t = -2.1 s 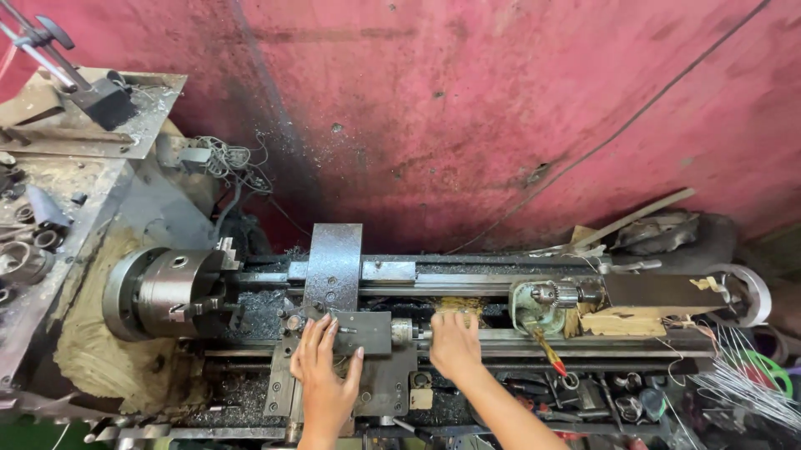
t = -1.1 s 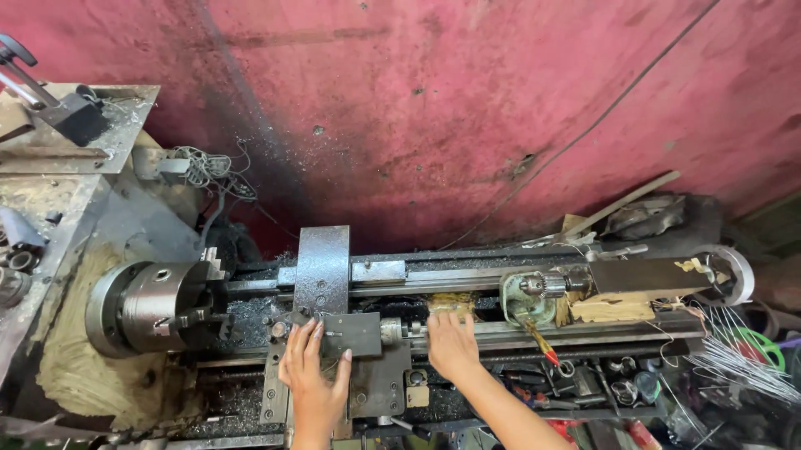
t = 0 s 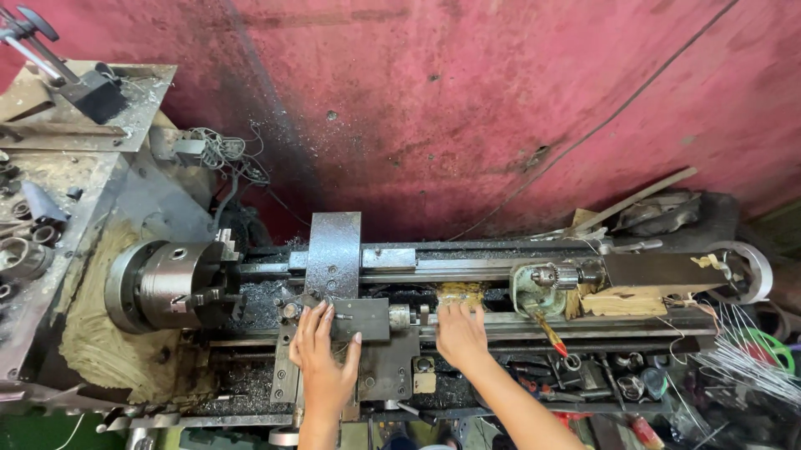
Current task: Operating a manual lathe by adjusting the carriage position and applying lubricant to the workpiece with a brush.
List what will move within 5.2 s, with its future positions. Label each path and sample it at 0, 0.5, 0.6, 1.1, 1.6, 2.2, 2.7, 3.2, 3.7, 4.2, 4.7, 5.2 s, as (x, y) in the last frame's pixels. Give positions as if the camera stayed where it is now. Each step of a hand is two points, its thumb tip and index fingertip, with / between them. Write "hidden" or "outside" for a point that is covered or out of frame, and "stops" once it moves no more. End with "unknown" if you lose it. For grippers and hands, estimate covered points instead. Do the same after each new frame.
right hand: (443, 332)/(442, 320) (447, 313)/(447, 311) (447, 307)/(445, 301) (443, 341)/(443, 335) (445, 304)/(444, 292) (441, 332)/(444, 332) (445, 323)/(438, 315) (437, 317)/(442, 317) (439, 330)/(436, 325) (439, 312)/(440, 308) (435, 331)/(439, 327) (440, 336)/(443, 338)

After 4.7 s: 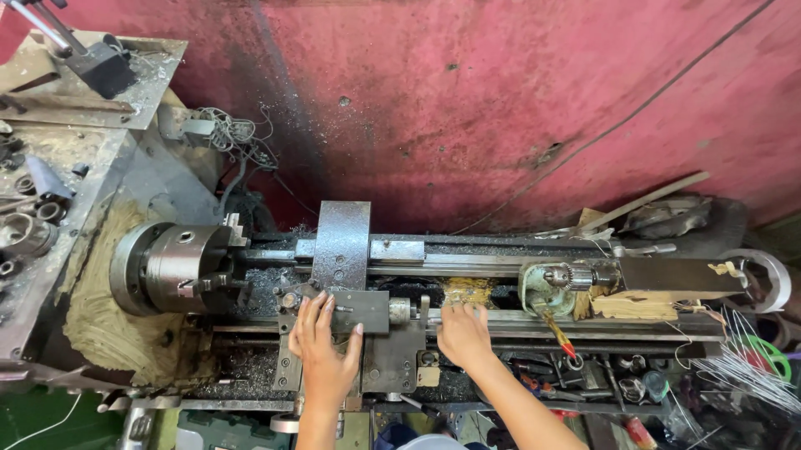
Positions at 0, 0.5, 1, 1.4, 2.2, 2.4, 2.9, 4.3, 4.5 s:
right hand: (441, 326)/(446, 322) (447, 331)/(450, 334) (443, 315)/(445, 301) (446, 331)/(449, 333) (441, 332)/(443, 332) (441, 324)/(445, 330) (443, 317)/(440, 308) (435, 328)/(437, 314) (436, 344)/(444, 315)

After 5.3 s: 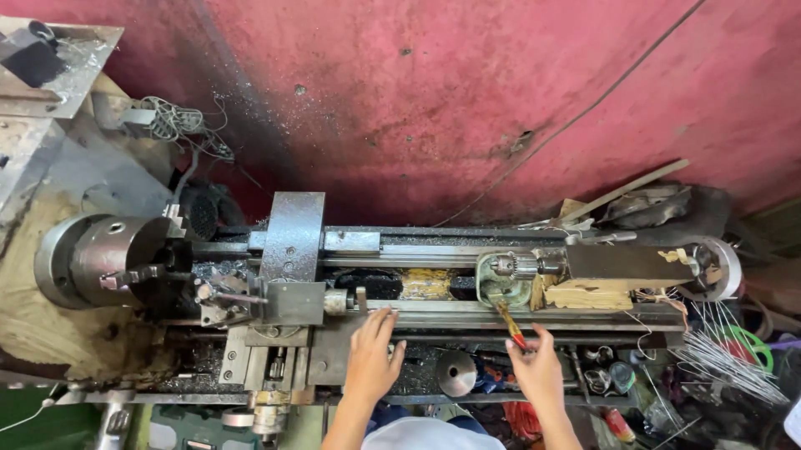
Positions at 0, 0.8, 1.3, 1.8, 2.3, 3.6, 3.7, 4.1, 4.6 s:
red-handled brush: (512, 325) (526, 327) (483, 315) (481, 309) (476, 305) (464, 307) (453, 306) (475, 309) (473, 313)
left hand: (401, 342)/(397, 315) (398, 317)/(395, 319) (387, 302)/(390, 295) (394, 285)/(393, 286) (399, 324)/(399, 311) (393, 277)/(390, 266) (389, 286)/(391, 278) (392, 308)/(388, 285) (376, 330)/(387, 318)
right hand: (509, 342)/(532, 327) (523, 337)/(531, 332) (487, 325)/(491, 312) (485, 314)/(487, 309) (484, 310)/(487, 307) (470, 312)/(472, 305) (457, 310)/(460, 301) (483, 312)/(484, 311) (481, 316)/(481, 313)

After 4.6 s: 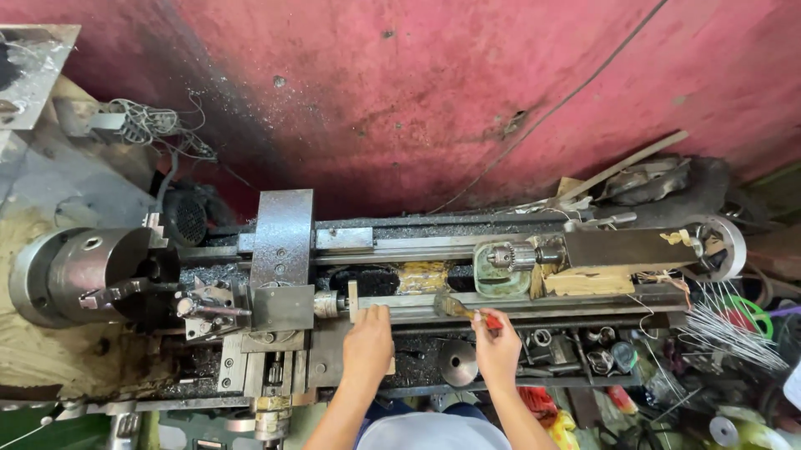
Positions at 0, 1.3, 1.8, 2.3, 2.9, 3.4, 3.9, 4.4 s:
red-handled brush: (469, 314) (475, 324) (472, 328) (474, 336) (479, 336) (483, 323) (474, 327) (484, 330)
left hand: (371, 334)/(382, 321) (377, 295)/(383, 291) (380, 292)/(383, 285) (382, 288)/(386, 281) (378, 324)/(388, 314) (377, 325)/(386, 314) (377, 325)/(385, 321) (377, 328)/(386, 323)
right hand: (478, 316)/(478, 313) (481, 327)/(483, 324) (481, 332)/(482, 327) (485, 338)/(485, 335) (491, 338)/(492, 335) (494, 326)/(495, 323) (485, 329)/(487, 326) (496, 333)/(497, 330)

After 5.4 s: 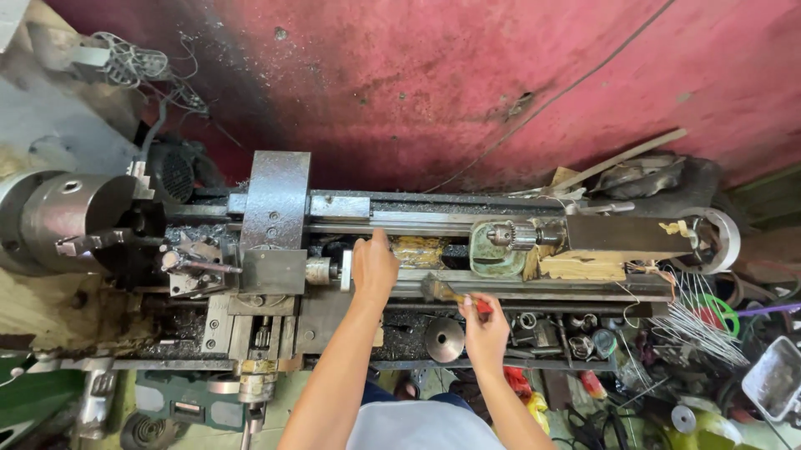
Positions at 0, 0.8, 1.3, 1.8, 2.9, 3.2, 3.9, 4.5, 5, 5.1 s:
red-handled brush: (458, 297) (450, 288) (446, 288) (463, 293) (465, 295) (466, 294) (451, 284) (468, 288) (474, 289) (474, 289)
left hand: (379, 258)/(383, 246) (390, 303)/(390, 283) (393, 306)/(390, 282) (393, 300)/(390, 281) (390, 297)/(391, 290) (390, 293)/(391, 287) (382, 274)/(388, 269) (392, 294)/(390, 286) (376, 269)/(385, 261) (377, 257)/(384, 248)
right hand: (466, 300)/(467, 298) (457, 288)/(461, 286) (442, 297)/(443, 293) (471, 297)/(473, 294) (472, 301)/(474, 296) (474, 299)/(475, 293) (457, 287)/(461, 281) (479, 292)/(481, 289) stops

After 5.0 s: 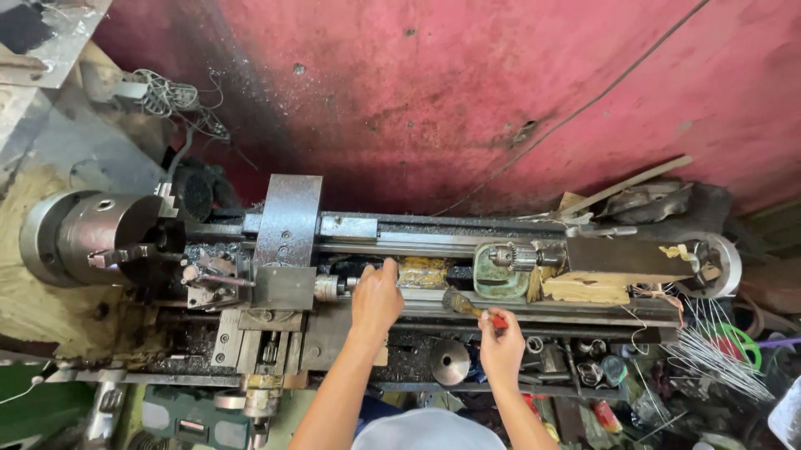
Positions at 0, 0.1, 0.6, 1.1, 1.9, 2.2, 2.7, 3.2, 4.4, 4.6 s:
red-handled brush: (477, 311) (477, 311) (473, 304) (425, 301) (480, 311) (472, 305) (479, 307) (448, 304) (461, 317) (446, 306)
left hand: (381, 289)/(390, 281) (382, 277)/(390, 268) (384, 307)/(391, 294) (389, 318)/(391, 309) (395, 281)/(390, 278) (402, 276)/(390, 268) (395, 311)/(392, 307) (399, 318)/(395, 308) (417, 265)/(397, 249) (425, 241)/(403, 219)
right hand: (486, 316)/(487, 314) (486, 315)/(487, 313) (477, 312)/(478, 305) (428, 302)/(430, 298) (490, 315)/(492, 312) (480, 309)/(482, 306) (483, 315)/(486, 309) (456, 304)/(459, 301) (467, 321)/(473, 317) (454, 308)/(458, 302)

